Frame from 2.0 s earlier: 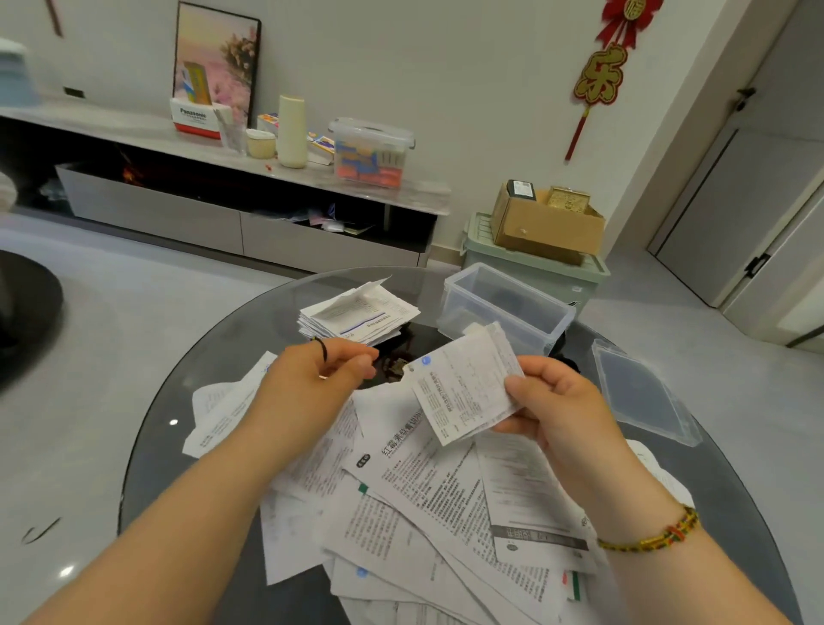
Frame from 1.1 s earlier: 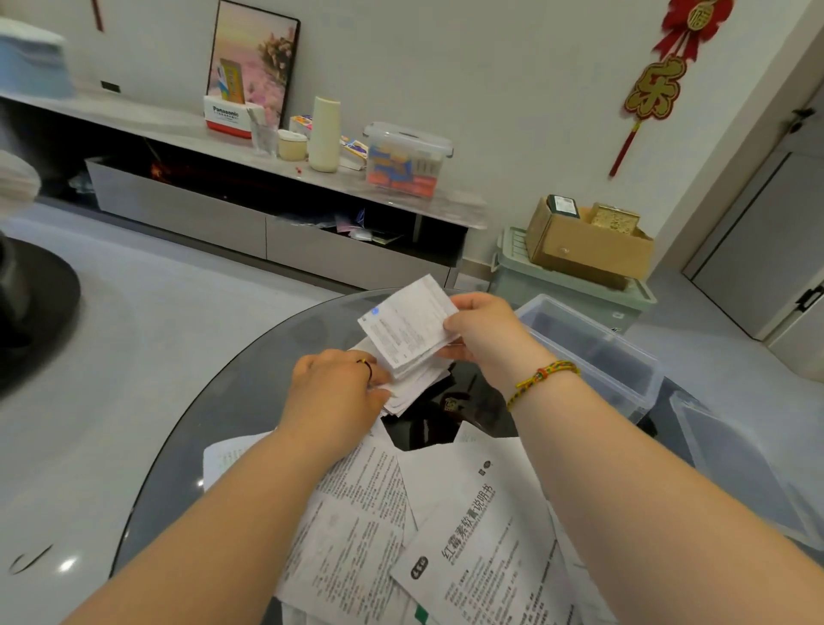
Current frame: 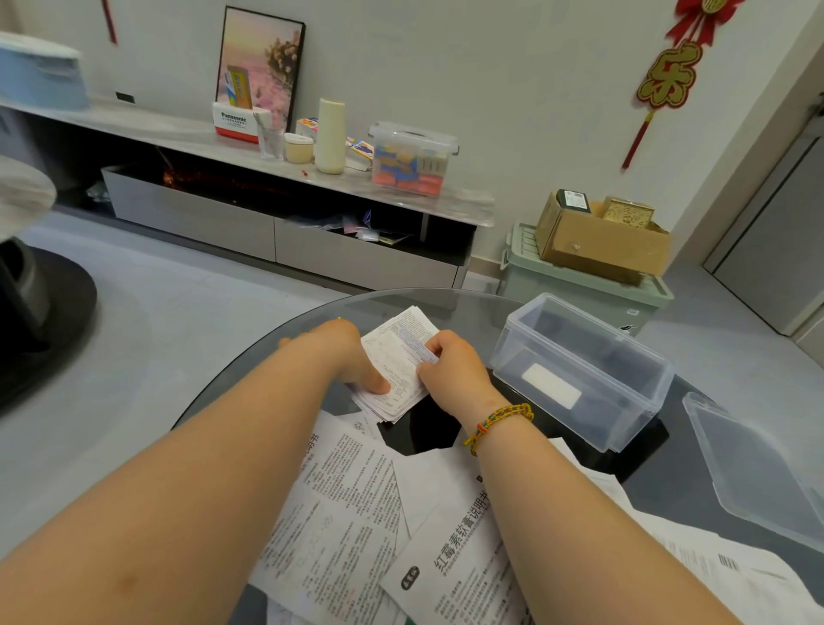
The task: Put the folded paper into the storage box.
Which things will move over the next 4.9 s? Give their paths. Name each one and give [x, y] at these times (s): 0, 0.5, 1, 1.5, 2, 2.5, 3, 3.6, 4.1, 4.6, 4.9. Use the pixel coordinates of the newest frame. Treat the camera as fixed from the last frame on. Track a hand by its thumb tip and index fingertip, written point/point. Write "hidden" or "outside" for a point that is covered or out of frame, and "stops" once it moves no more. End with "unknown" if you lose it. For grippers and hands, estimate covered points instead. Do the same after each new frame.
stack of folded leaflets: [397, 362] [406, 339] [397, 330] [387, 336] [382, 336] [450, 303] [638, 285] [615, 336] [582, 370] [576, 368] [570, 372]
left hand: [388, 388]/[354, 367] [386, 348]/[378, 335] [382, 339]/[357, 270] [380, 333]/[378, 318] [372, 339]/[378, 324] [413, 296]/[432, 284] [535, 256]/[534, 253] [515, 310]/[531, 327] [515, 310]/[522, 329] [518, 305]/[522, 317] [518, 307]/[515, 312]
right hand: [427, 360]/[422, 353] [417, 353]/[422, 345] [430, 285]/[443, 275] [424, 282]/[426, 303] [401, 318]/[404, 304] [473, 297]/[465, 297] [597, 274]/[582, 270] [601, 319]/[587, 320] [575, 360]/[571, 360] [602, 333]/[576, 327] [579, 346]/[550, 334]

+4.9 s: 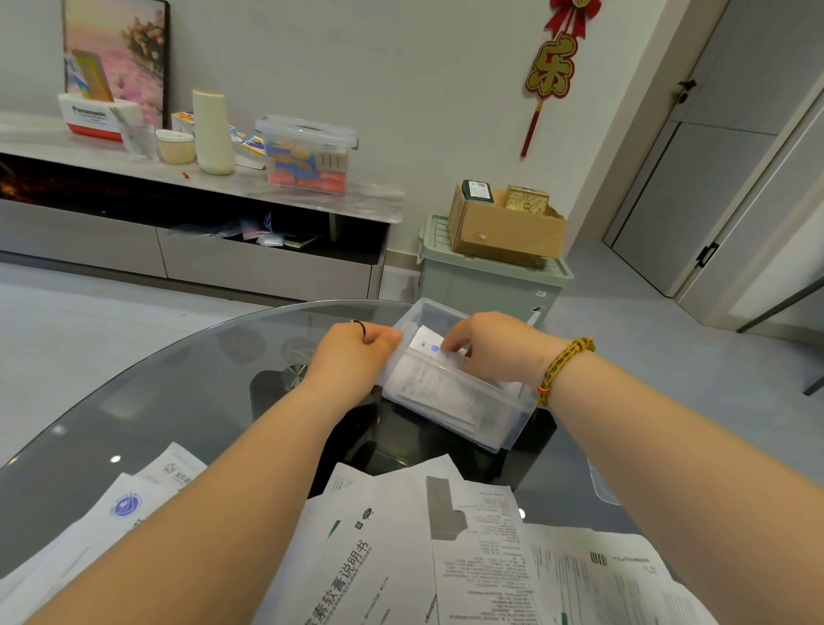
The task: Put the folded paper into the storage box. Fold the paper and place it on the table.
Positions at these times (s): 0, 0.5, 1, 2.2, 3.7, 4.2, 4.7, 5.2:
narrow leaflet with gray band: [482, 554] [482, 554] [482, 554] [482, 554] [492, 590] [474, 595] outside [459, 599]
left hand: [392, 322]/[395, 326] [392, 325]/[397, 326] [393, 324]/[396, 326] [389, 388]/[383, 363] [476, 614]/[509, 613] [421, 624]/outside [431, 620]/[438, 597] [399, 582]/[403, 602]
right hand: [461, 354]/[436, 343] [450, 375]/[431, 357] [455, 353]/[427, 354] [509, 349]/[483, 345] [557, 609]/[552, 601] [518, 624]/outside [547, 573]/[523, 570] outside

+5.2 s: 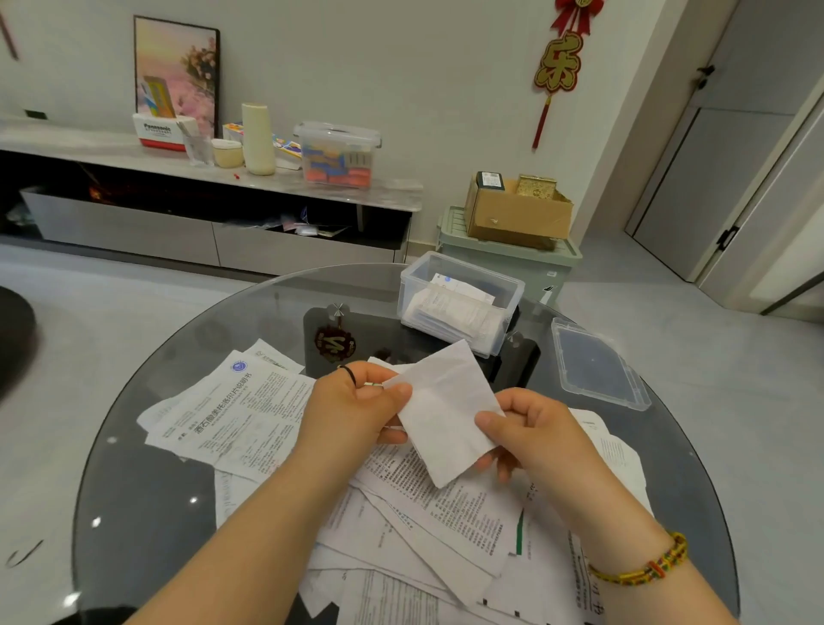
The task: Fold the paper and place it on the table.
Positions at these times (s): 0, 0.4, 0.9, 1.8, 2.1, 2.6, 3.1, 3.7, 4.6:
narrow leaflet with gray band: [445, 412] [397, 350] [316, 320] stops
long leaflet with round blue logo: [242, 415] [242, 415] [275, 430] [236, 399] [226, 382] [332, 224] [371, 162] [394, 347] [409, 427]
left hand: [406, 385]/[407, 387] [303, 351]/[311, 348] [269, 387]/[247, 333] [205, 356]/[209, 343] [175, 320]/[169, 295] [226, 313]/[228, 296] [323, 297]/[286, 243] [311, 337]/[336, 357] [353, 394]/[382, 387]
right hand: [472, 412]/[464, 416] [438, 351]/[427, 349] [349, 309]/[339, 302] [291, 331]/[288, 317] [266, 347]/[260, 347] [392, 205]/[387, 214] [431, 141]/[429, 152] [434, 286]/[415, 283] [439, 402]/[420, 383]

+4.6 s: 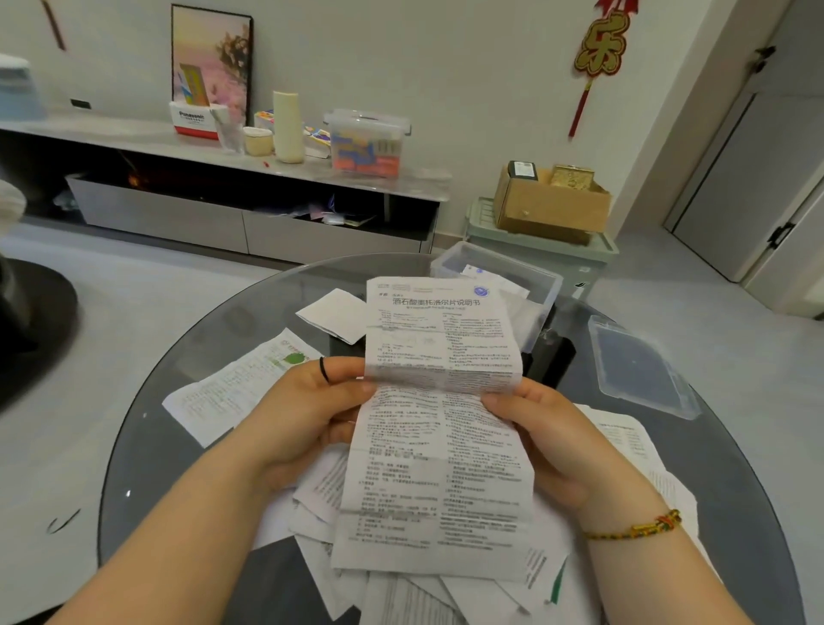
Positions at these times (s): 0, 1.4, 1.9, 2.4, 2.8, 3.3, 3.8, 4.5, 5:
long leaflet with round blue logo: [438, 425] [427, 408] [438, 396] [437, 423] [427, 411] [468, 368] [464, 336] [337, 309] [327, 309]
left hand: [380, 388]/[411, 382] [389, 389]/[386, 329] [382, 390]/[405, 383] [391, 378]/[403, 380] [384, 394]/[383, 344] [423, 424]/[394, 341] [430, 473]/[419, 382] [334, 377]/[321, 332] [337, 378]/[323, 334]
right hand: [470, 400]/[451, 380] [462, 412]/[444, 396] [473, 399]/[453, 384] [476, 393]/[464, 391] [469, 389]/[448, 381] [504, 381]/[488, 365] [506, 359]/[507, 359] [380, 326]/[382, 324] [381, 337]/[384, 336]

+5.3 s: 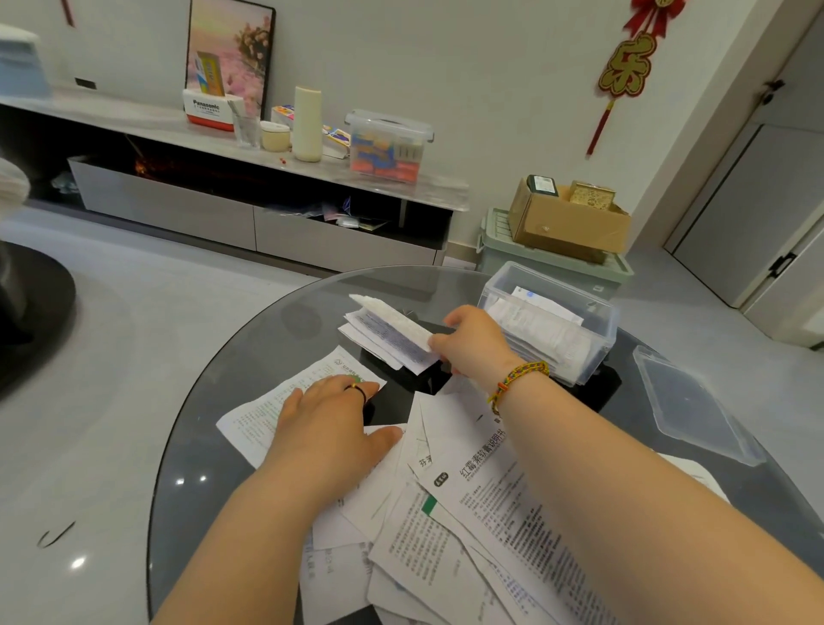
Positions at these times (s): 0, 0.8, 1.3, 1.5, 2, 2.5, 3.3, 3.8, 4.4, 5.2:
long leaflet with round blue logo: [393, 331] [424, 323] stops
white leaflet with bold title and black oval logos: [496, 509] [507, 509] [499, 513] [504, 519] [512, 470] [487, 425] [480, 451] [491, 464] [470, 435] [474, 432]
left hand: [402, 404]/[382, 354] [510, 522]/[482, 417] [504, 516]/[483, 409] [496, 500]/[466, 389] [487, 433]/[462, 367] [485, 426]/[514, 438] [459, 422]/[489, 423] [471, 425]/[499, 436] [472, 432]/[481, 404] [484, 438]/[494, 444]
right hand: [433, 337]/[443, 325] [556, 470]/[550, 440] [560, 469]/[550, 440] [573, 480]/[577, 490] [618, 407]/[603, 413] [599, 418]/[585, 420] [580, 442]/[574, 440] [591, 435]/[597, 434] [570, 464]/[552, 458] [549, 477]/[538, 467]

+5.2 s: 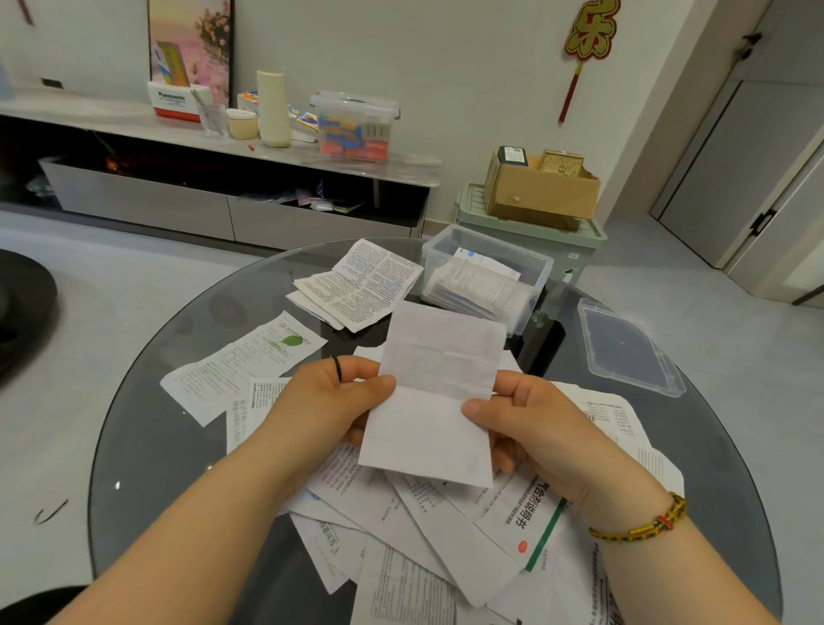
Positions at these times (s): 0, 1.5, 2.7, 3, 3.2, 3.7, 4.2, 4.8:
long leaflet with round blue logo: [360, 283] [360, 283] [360, 283] [360, 283] [360, 283] [372, 298] [345, 303] [339, 307]
white leaflet with bold title and black oval logos: [435, 393] [410, 418] [364, 335] [379, 341] [407, 342] [413, 345] [422, 334] [425, 325]
left hand: [395, 376]/[402, 379] [385, 376]/[383, 351] [346, 338]/[364, 341] [328, 336]/[348, 351] [318, 270]/[330, 272] [356, 277]/[397, 247] [322, 287]/[339, 285] [313, 306]/[322, 306]
right hand: [455, 406]/[440, 396] [449, 383]/[438, 364] [339, 365]/[340, 317] [405, 324]/[386, 322] [432, 330]/[417, 319] [442, 326]/[438, 313] [449, 322]/[444, 312] [442, 325]/[436, 307]

